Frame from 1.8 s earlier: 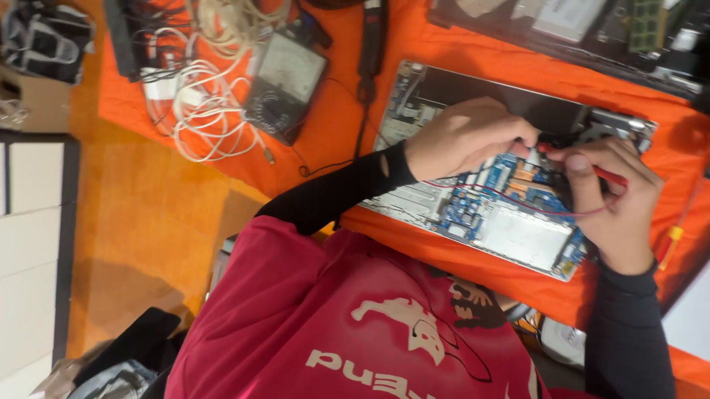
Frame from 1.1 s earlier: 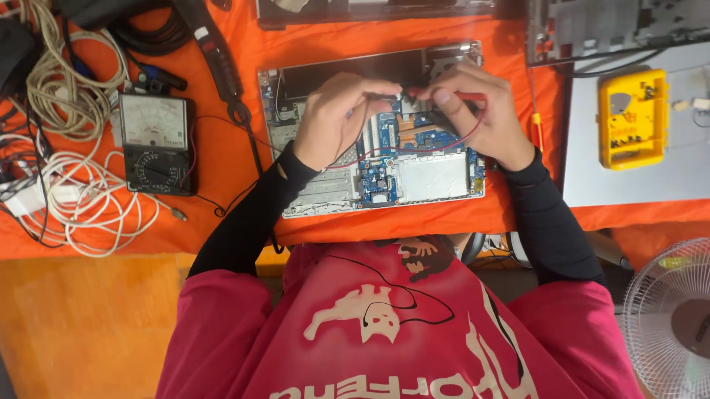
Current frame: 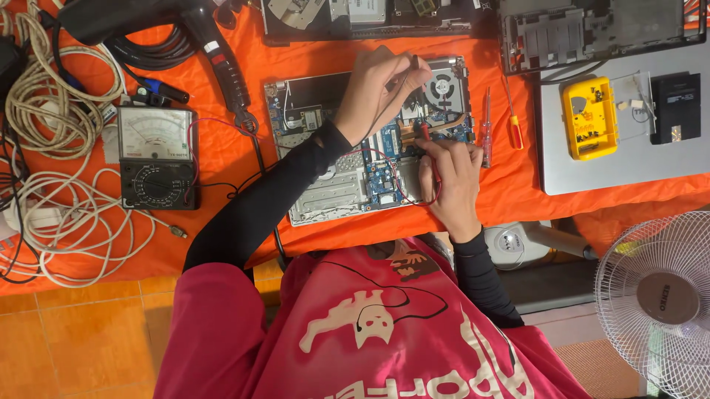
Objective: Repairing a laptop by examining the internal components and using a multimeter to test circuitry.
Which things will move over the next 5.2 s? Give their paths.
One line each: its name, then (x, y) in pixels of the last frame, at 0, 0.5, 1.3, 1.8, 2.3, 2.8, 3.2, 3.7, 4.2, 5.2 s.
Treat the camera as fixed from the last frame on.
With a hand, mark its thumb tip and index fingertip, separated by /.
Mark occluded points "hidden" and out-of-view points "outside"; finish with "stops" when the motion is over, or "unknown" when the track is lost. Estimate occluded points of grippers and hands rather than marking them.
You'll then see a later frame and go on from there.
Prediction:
black multimeter probe: (415, 67) (423, 70) (431, 72) (426, 69) (423, 68) (424, 67) (425, 69) (421, 67) stops
left hand: (429, 74)/(423, 74) (430, 85)/(435, 77) (443, 87)/(442, 79) (432, 82)/(430, 73) (433, 79)/(432, 80) (433, 79)/(434, 73) (436, 81)/(433, 79) (432, 78)/(430, 77) stops

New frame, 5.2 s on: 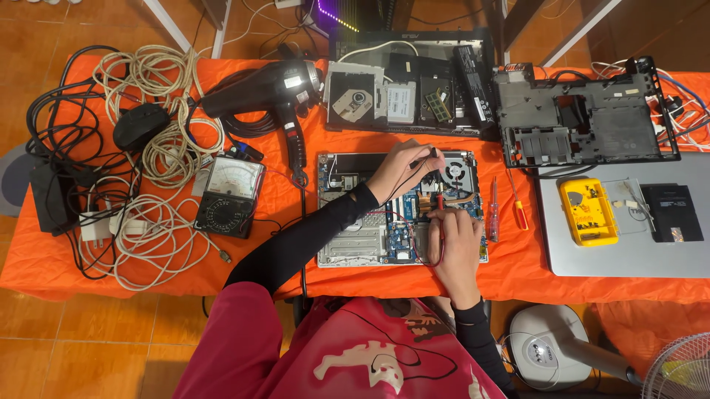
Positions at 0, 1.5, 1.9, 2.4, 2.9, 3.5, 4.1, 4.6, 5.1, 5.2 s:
red multimeter probe: (442, 213) (441, 212) (442, 210) (442, 211) (451, 210) (448, 212) (457, 211) stops
black multimeter probe: (433, 154) (433, 154) (434, 154) (434, 157) (441, 158) (436, 157) (431, 161) (440, 174) stops
left hand: (442, 161)/(440, 162) (442, 161)/(438, 159) (444, 160)/(441, 159) (446, 163)/(442, 166) (450, 162)/(448, 162) (449, 164)/(445, 164) (445, 166)/(446, 163) (439, 179)/(451, 172) (433, 180)/(450, 175) (438, 182)/(449, 178)
right hand: (435, 222)/(433, 215) (435, 222)/(433, 216) (435, 220)/(434, 215) (431, 226)/(433, 215) (441, 221)/(441, 210) (440, 229)/(441, 214) (455, 219)/(451, 213) stops

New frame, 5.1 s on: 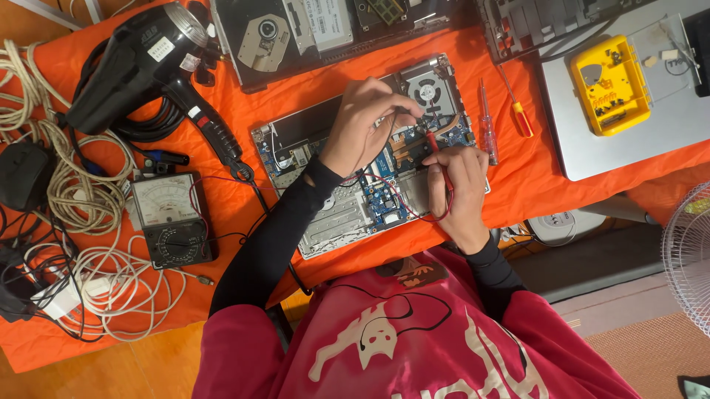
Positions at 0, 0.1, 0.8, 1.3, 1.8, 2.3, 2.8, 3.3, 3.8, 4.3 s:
red multimeter probe: (436, 154) (434, 153) (435, 170) (441, 168) (452, 160) (453, 160) (453, 162) (450, 162) (459, 165) (447, 161)
black multimeter probe: (406, 112) (403, 113) (405, 126) (404, 126) (413, 118) (413, 119) (413, 121) (414, 122) (430, 125) (412, 120)
left hand: (398, 117)/(417, 110) (404, 118)/(417, 113) (410, 136)/(416, 123) (408, 133)/(414, 125) (418, 124)/(424, 120) (414, 124)/(422, 119) (413, 123)/(423, 119) (415, 127)/(421, 122) (435, 135)/(435, 129) (419, 125)/(422, 119)
right hand: (435, 166)/(430, 162) (434, 166)/(428, 163) (433, 180)/(425, 176) (439, 170)/(430, 166) (451, 160)/(444, 148) (452, 157)/(444, 144) (452, 158)/(445, 145) (451, 160)/(443, 149) (462, 170)/(450, 153) (452, 159)/(444, 150)

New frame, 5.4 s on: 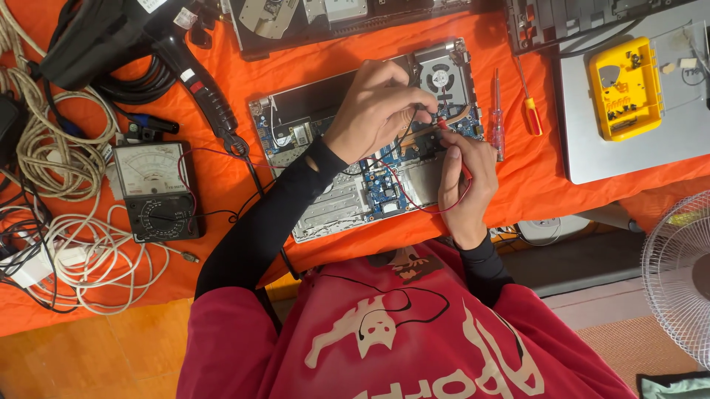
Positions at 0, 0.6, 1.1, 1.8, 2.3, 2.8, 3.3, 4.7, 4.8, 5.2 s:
black multimeter probe: (420, 107) (421, 107) (422, 105) (423, 104) (418, 104) (414, 99) (411, 98) (413, 89) stops
left hand: (415, 106)/(431, 105) (418, 107)/(431, 107) (421, 103)/(431, 104) (418, 102)/(433, 101) (419, 104)/(428, 100) (411, 102)/(426, 97) (411, 106)/(421, 100) (412, 99)/(423, 93) stops
right hand: (456, 145)/(448, 134) (455, 146)/(447, 136) (457, 144)/(449, 134) (455, 144)/(449, 133) (451, 145)/(444, 130) (445, 145)/(438, 132) (439, 144)/(434, 133) (438, 139)/(434, 124) stops

